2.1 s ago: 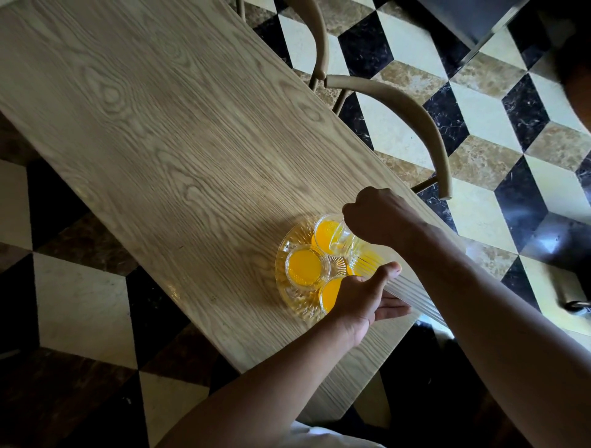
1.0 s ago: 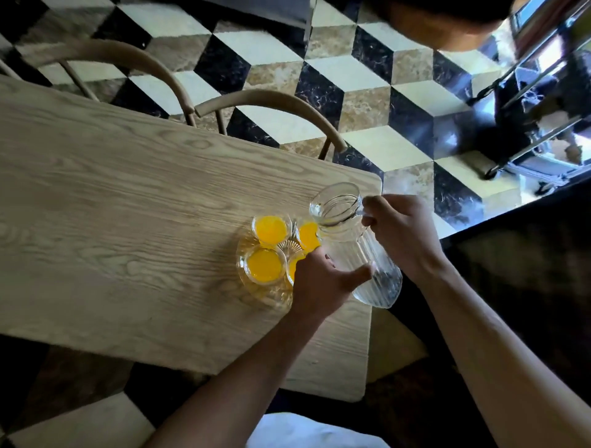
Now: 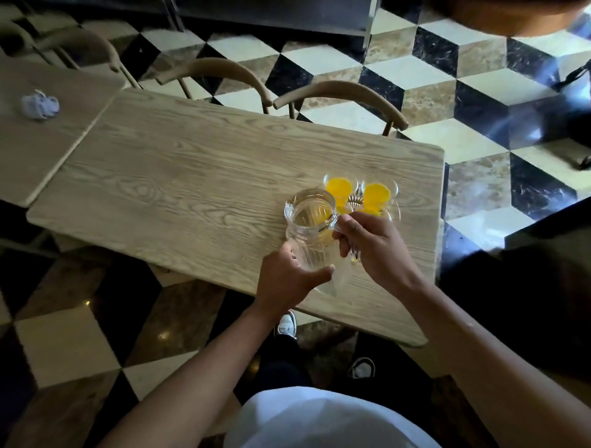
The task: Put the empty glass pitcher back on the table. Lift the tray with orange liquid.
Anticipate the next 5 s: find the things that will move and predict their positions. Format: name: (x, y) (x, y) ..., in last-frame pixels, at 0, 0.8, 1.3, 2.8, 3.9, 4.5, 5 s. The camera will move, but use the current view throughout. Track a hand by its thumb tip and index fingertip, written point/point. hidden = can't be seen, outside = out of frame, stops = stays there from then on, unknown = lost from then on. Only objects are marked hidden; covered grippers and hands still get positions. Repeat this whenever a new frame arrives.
clear glass pitcher: (316, 237) (270, 164) (268, 161) (262, 163) stops
left hand: (330, 265)/(299, 260) (256, 194)/(258, 164) (252, 188)/(260, 160) (248, 199)/(235, 173) (302, 223)/(303, 207) (298, 216)/(303, 204) (305, 206)/(304, 197)
right hand: (338, 212)/(331, 238) (262, 164)/(258, 179) (253, 169)/(250, 177) (336, 216)/(357, 191) (396, 225)/(409, 211) (398, 220)/(402, 212) (402, 214)/(404, 211)

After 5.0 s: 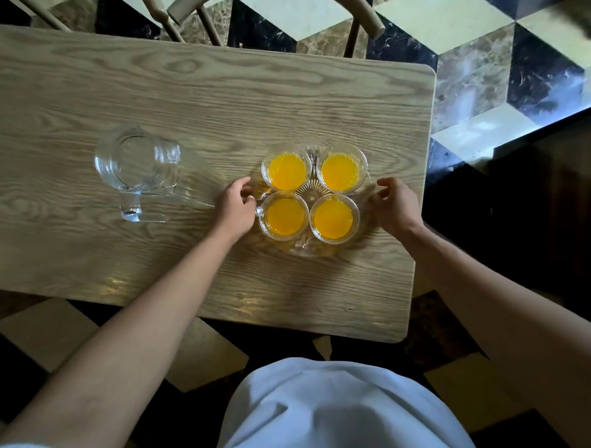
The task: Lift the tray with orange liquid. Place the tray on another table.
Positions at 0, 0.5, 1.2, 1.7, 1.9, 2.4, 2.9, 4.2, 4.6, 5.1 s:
glass tray with four glasses of orange liquid: (310, 199) (311, 198) (311, 198) (312, 199) (313, 200) (315, 208) (314, 229) (277, 318) (240, 365) (155, 409)
left hand: (248, 198)/(246, 181) (253, 190)/(256, 181) (257, 188)/(257, 185) (257, 191)/(259, 190) (257, 191)/(262, 190) (258, 201)/(262, 202) (252, 216)/(258, 217) (211, 326)/(216, 324) (178, 386)/(182, 387) (110, 436)/(109, 437)
right hand: (376, 195)/(379, 184) (371, 196)/(365, 201) (367, 200)/(364, 204) (372, 201)/(367, 206) (370, 199)/(368, 202) (373, 211)/(369, 213) (372, 229)/(371, 231) (342, 297)/(337, 297) (303, 327)/(296, 333) (212, 355)/(205, 362)

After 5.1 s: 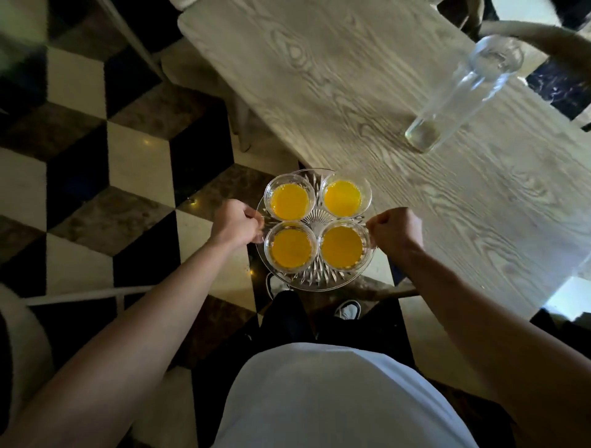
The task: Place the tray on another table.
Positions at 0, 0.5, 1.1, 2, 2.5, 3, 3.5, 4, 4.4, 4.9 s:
glass tray with four glasses of orange liquid: (316, 229) (251, 189) (182, 147) (103, 70) (52, 43) outside outside outside outside outside
left hand: (256, 224)/(259, 223) (187, 190)/(190, 190) (122, 165)/(124, 162) (46, 103)/(55, 98) outside outside outside outside outside outside
right hand: (382, 229)/(370, 230) (304, 175)/(301, 181) (228, 120)/(229, 126) (140, 41)/(146, 46) (84, 11)/(91, 17) outside outside outside outside outside

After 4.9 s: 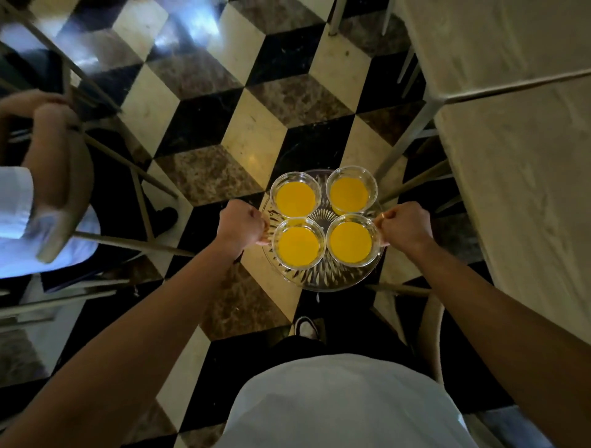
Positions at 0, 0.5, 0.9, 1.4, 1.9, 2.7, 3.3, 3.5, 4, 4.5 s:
glass tray with four glasses of orange liquid: (324, 227) (334, 121) (340, 54) outside outside outside outside outside outside outside
left hand: (252, 214)/(260, 222) (269, 125)/(279, 126) (280, 55)/(290, 52) outside outside outside outside outside outside outside
right hand: (382, 216)/(379, 219) (389, 109)/(386, 117) (391, 49)/(389, 54) outside outside outside outside outside outside outside

